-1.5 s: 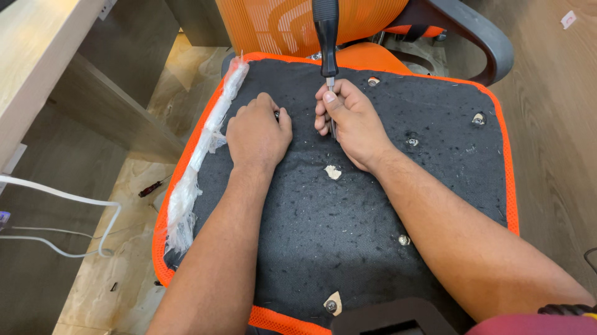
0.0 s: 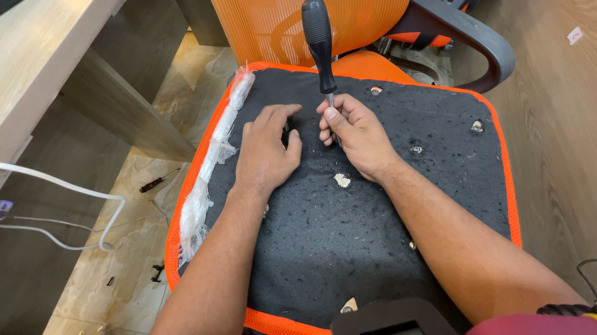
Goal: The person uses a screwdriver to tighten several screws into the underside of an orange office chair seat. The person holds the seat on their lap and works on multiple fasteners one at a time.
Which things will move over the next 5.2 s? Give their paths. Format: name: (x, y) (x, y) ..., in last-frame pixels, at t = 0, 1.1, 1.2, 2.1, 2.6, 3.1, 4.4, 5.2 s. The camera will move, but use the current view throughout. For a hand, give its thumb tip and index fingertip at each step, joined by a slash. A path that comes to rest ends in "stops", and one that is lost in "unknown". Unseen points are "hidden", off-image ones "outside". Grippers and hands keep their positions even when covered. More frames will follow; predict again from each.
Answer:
black-handled screwdriver: (326, 74) (330, 76) (330, 76) (320, 69) (303, 66) (295, 69) (300, 71) (305, 73)
left hand: (295, 136)/(297, 110) (293, 137)/(294, 122) (295, 138)/(296, 121) (295, 130)/(285, 126) (291, 131)/(283, 124) (292, 131)/(282, 126) (290, 129)/(284, 127) (292, 136)/(283, 110)
right hand: (328, 109)/(320, 112) (331, 110)/(323, 113) (330, 109)/(322, 113) (300, 96)/(294, 93) (291, 97)/(285, 92) (287, 101)/(281, 96) (290, 104)/(285, 100) (288, 103)/(283, 95)

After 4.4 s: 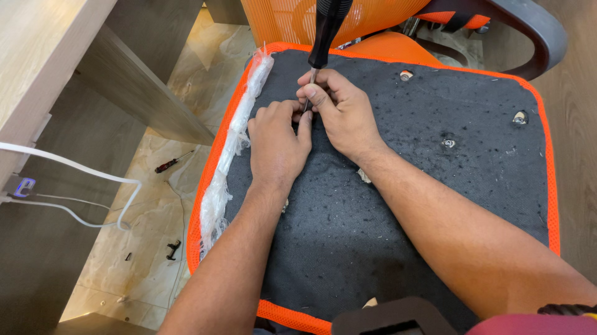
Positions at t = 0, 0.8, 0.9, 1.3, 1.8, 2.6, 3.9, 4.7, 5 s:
left hand: (308, 116)/(302, 113) (310, 124)/(301, 95) stops

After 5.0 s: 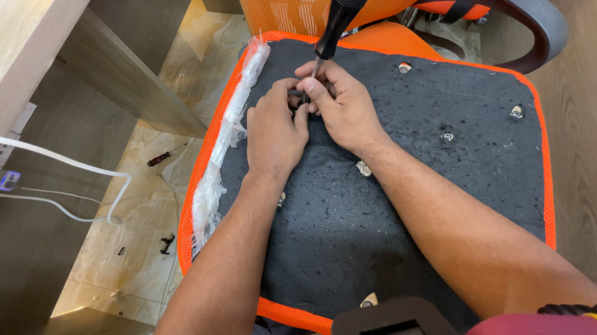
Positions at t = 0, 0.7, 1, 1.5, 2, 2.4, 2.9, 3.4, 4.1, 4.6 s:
black-handled screwdriver: (327, 43) (327, 45) (326, 46) (332, 42) (331, 42) (340, 39) (338, 40) (334, 39) (331, 40) (330, 42)

